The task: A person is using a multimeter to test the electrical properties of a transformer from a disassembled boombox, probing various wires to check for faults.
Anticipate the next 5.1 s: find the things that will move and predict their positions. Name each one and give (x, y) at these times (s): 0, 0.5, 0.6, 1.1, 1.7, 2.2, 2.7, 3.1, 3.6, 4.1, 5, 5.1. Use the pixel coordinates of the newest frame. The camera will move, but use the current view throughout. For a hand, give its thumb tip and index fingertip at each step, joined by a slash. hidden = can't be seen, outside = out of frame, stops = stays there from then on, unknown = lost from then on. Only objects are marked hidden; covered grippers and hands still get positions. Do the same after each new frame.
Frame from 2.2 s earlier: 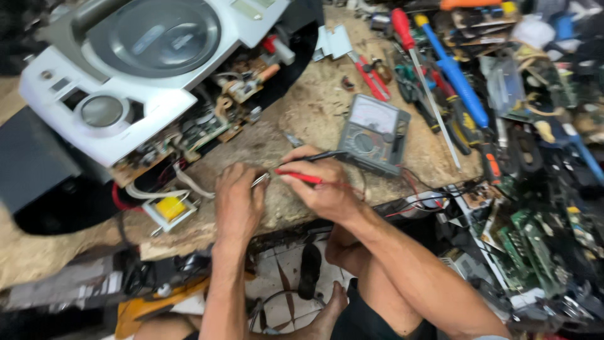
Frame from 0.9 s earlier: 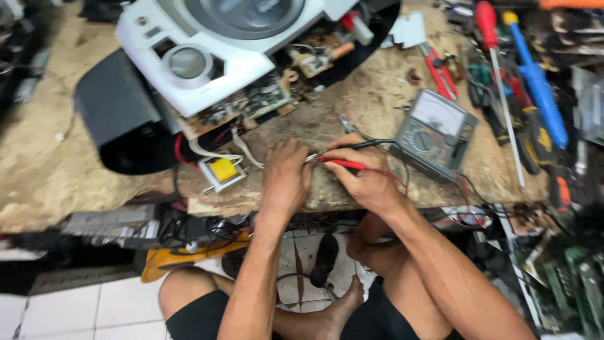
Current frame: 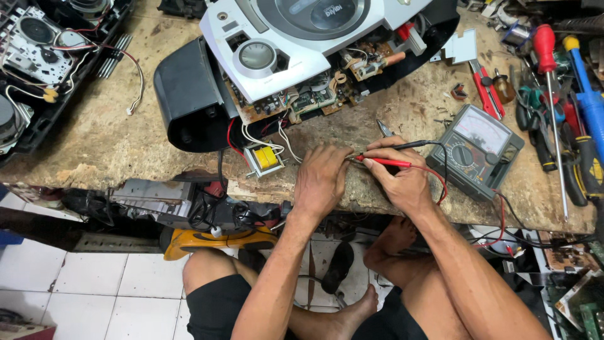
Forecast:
white wires with connector: (294, 156) (311, 163) stops
left hand: (347, 164)/(354, 151) (257, 197)/(250, 189) (246, 192)/(233, 177) (260, 169)/(258, 170) (280, 173)/(276, 164) (278, 192)/(267, 146) (292, 164)/(267, 147) (279, 143)/(260, 151) (223, 170)/(226, 162) (247, 168)/(247, 163) (241, 163)/(245, 160) (240, 162)/(245, 160)

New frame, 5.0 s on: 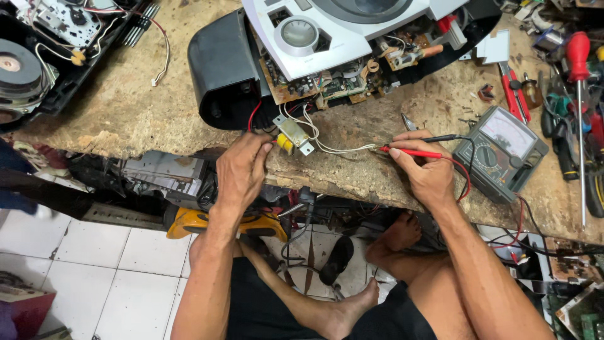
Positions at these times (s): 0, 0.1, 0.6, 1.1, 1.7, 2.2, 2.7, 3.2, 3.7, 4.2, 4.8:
small transformer with yellow winding: (292, 135) (292, 135) (293, 138) (310, 145) (308, 142) (306, 141) (304, 139) (303, 146) (294, 152) (290, 150) (299, 141)
left hand: (269, 145)/(273, 142) (268, 144)/(273, 142) (301, 155)/(277, 118) (308, 162)/(302, 105) (318, 161)/(308, 123) (312, 159)/(299, 126) (309, 160)/(293, 132) (299, 155)/(298, 133) (300, 181)/(291, 145) (307, 175)/(249, 131) (307, 167)/(277, 128)

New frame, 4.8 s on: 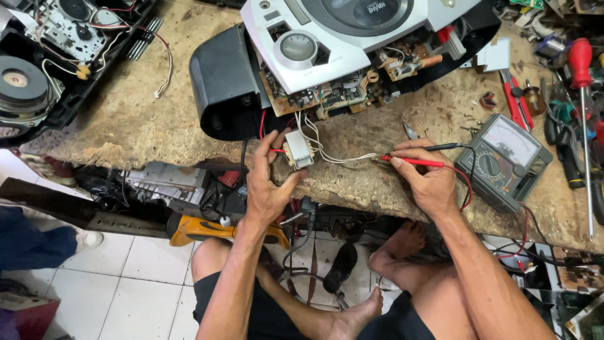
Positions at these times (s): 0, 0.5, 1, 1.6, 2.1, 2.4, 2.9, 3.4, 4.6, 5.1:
red and black multimeter probes: (424, 158) (423, 158) (424, 157) (422, 158) (422, 159) (422, 158) (425, 157) (423, 159) (414, 149) (413, 151)
left hand: (307, 175)/(276, 136) (300, 171)/(277, 158) (299, 174)/(272, 166) (300, 169)/(276, 155) (301, 168)/(276, 152) (294, 168)/(270, 155) (296, 167)/(271, 148) (303, 166)/(277, 140) (300, 169)/(277, 152) (305, 166)/(282, 151)

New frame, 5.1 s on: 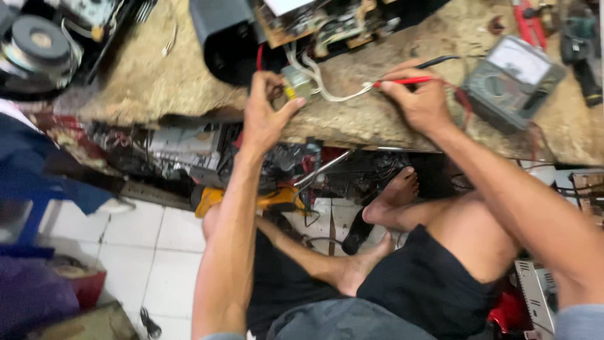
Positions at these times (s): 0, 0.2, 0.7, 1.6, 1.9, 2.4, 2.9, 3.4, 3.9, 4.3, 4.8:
small transformer with yellow winding: (297, 83) (296, 86) (294, 86) (298, 85) (297, 81) (296, 83) (290, 88) (296, 90) (278, 82) (265, 81) (265, 79)
left hand: (303, 99)/(280, 86) (300, 101)/(276, 82) (298, 100)/(274, 81) (303, 101)/(282, 84) (303, 101)/(269, 78) (309, 105)/(282, 84) (294, 112)/(275, 73) (295, 110)/(286, 71) (281, 98)/(280, 87) (243, 77)/(278, 80) (239, 76)/(280, 80)

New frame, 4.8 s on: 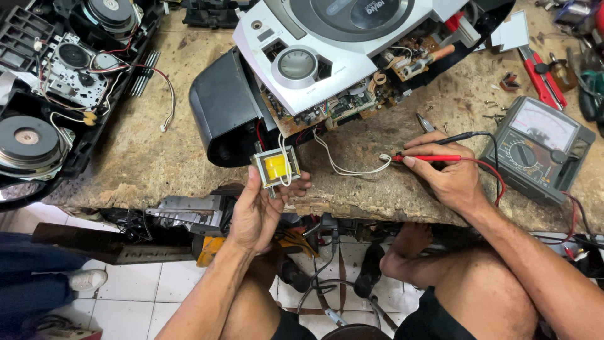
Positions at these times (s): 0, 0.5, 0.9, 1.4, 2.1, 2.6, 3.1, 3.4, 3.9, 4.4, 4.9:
small transformer with yellow winding: (277, 166) (287, 170) (299, 171) (309, 170) (307, 168) (307, 166) (300, 158) (300, 160) stops
left hand: (248, 167)/(292, 165) (290, 190)/(287, 164) (313, 193)/(286, 157) (323, 196)/(296, 155) (321, 190)/(298, 149) (320, 188)/(296, 147) (305, 177)/(283, 154) (310, 180)/(285, 151) (307, 181)/(283, 157) (311, 182)/(285, 147) (304, 184)/(284, 149)

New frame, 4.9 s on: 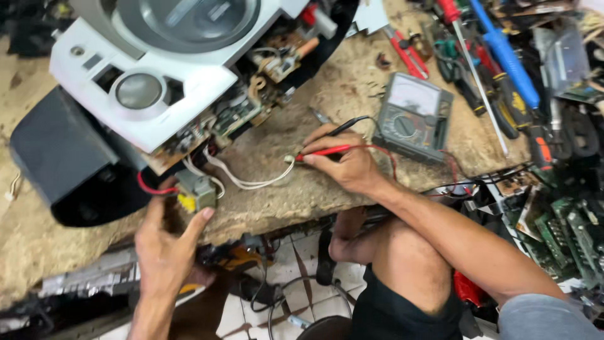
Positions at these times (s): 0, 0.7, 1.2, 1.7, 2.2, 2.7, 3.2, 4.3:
red and black multimeter probes: (331, 144) (342, 145) (357, 140) (356, 138) (347, 139) (346, 139) (338, 156) (330, 163)
white wires with connector: (246, 185) (246, 185) (246, 185) (246, 185) (246, 185) (246, 185) (229, 175) (235, 174)
left hand: (208, 210)/(175, 178) (187, 221)/(162, 197) (271, 271)/(264, 279) (271, 264)/(257, 287) (269, 264)/(255, 288) (301, 165)/(290, 125) (292, 169)/(299, 157) (294, 165)/(298, 157)
right hand: (304, 155)/(303, 153) (310, 155)/(307, 151) (329, 143)/(328, 141) (329, 145)/(325, 141) (320, 146)/(319, 142) (320, 146)/(317, 140) (316, 162)/(312, 157) (309, 167)/(307, 162)

